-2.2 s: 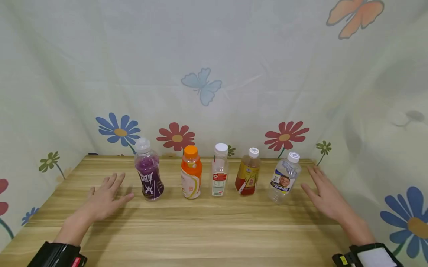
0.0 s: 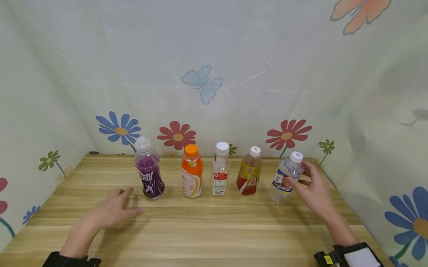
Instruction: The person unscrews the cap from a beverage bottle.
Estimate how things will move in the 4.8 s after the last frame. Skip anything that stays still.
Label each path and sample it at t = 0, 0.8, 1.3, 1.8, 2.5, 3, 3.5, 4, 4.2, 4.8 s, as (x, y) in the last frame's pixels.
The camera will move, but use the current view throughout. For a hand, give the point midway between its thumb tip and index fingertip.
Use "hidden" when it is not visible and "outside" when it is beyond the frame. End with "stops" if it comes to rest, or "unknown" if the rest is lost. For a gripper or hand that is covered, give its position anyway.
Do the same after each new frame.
clear water bottle with blue and white label: (286, 179) (283, 182) (269, 183) (254, 187) (236, 189) (225, 192) (217, 193) (214, 192) (214, 192) (211, 191)
white water bottle cap: (296, 156) (295, 156) (287, 160) (272, 166) (255, 169) (246, 171) (237, 173) (235, 174) stops
left hand: (144, 196) (155, 202) (167, 206) (177, 204) (195, 198) (207, 197) (216, 194) (217, 191) (217, 192) (213, 189)
right hand: (294, 167) (292, 167) (279, 170) (265, 176) (247, 176) (238, 180) (231, 182) (229, 182) (228, 182) (235, 171)

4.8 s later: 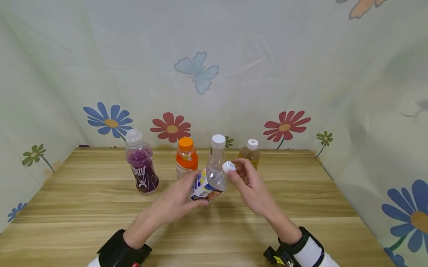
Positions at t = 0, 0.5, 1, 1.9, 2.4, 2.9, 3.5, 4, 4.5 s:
white water bottle cap: (229, 168) (230, 170) (230, 176) (231, 177) (232, 178) (232, 179) (231, 173) stops
right hand: (232, 166) (235, 172) (236, 177) (235, 177) (236, 178) (238, 179) (232, 173) stops

